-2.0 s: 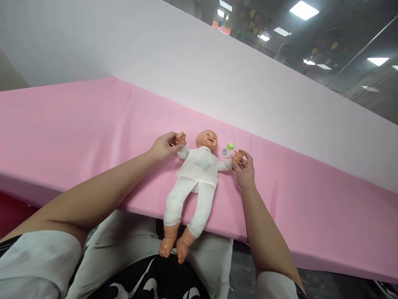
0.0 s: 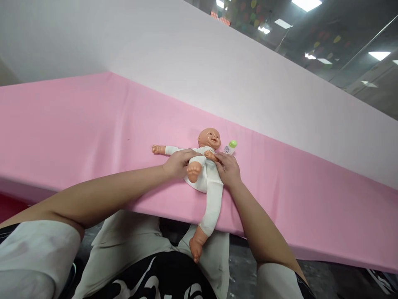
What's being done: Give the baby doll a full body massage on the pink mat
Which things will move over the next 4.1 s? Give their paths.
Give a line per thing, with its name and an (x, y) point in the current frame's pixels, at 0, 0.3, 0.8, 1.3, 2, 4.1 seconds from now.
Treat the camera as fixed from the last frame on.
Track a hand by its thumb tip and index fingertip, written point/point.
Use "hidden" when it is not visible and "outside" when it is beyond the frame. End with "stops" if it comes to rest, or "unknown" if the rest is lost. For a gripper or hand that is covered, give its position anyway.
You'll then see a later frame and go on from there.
right hand: (216, 162)/(213, 156) (236, 157)/(244, 150) (237, 157)/(245, 154) (220, 162)/(219, 155) (235, 157)/(241, 153) unknown

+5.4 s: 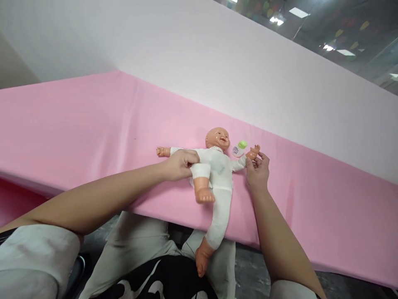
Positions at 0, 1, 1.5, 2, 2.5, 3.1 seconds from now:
left hand: (198, 173)/(193, 173) (201, 193)/(197, 189) (197, 167)/(199, 165) (200, 195)/(194, 193) (192, 207)/(197, 209) (202, 167)/(199, 160)

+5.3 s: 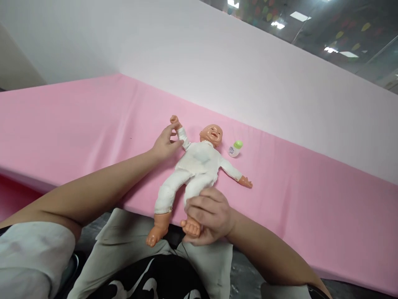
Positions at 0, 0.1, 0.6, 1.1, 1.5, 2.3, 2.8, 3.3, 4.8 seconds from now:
left hand: (182, 142)/(179, 124) (190, 152)/(194, 137) (190, 150)/(191, 136) (179, 138)/(176, 125) (195, 166)/(201, 158) (176, 133)/(175, 127) (192, 165)/(203, 151) unknown
right hand: (183, 242)/(184, 217) (193, 209)/(196, 193) (190, 208)/(195, 187) (181, 243)/(185, 217) (204, 182)/(208, 163) (194, 226)/(197, 218) (211, 177)/(212, 159) (192, 223)/(187, 215) (195, 211)/(191, 197)

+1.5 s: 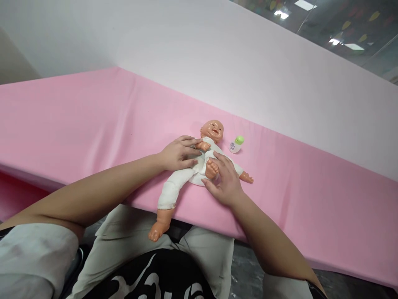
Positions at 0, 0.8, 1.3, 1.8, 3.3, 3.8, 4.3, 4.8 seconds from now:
left hand: (196, 162)/(203, 154) (177, 129)/(175, 122) (194, 161)/(204, 147) unknown
right hand: (205, 178)/(210, 159) (197, 221)/(199, 213) (212, 173)/(214, 155) (194, 218)/(190, 210) (198, 206)/(193, 193) (212, 173)/(214, 154) (191, 218)/(187, 207) (215, 176)/(218, 159)

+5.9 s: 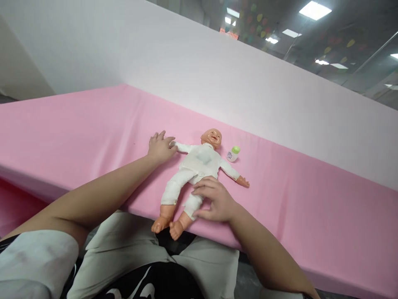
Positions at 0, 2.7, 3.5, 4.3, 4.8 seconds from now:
baby doll in white outfit: (200, 166) (205, 168) (207, 164) stops
right hand: (192, 214)/(193, 195) (215, 169)/(215, 171) (204, 173)/(218, 159) (215, 181)/(219, 158) (215, 183)/(218, 160)

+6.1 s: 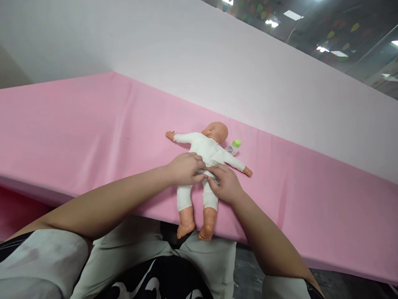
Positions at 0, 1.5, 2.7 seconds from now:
baby doll in white outfit: (204, 161) (203, 169) (202, 172)
left hand: (205, 177)/(202, 173) (204, 171)/(207, 159) (207, 167)/(211, 159)
right hand: (208, 178)/(204, 171) (213, 171)/(210, 161) (209, 169)/(210, 156)

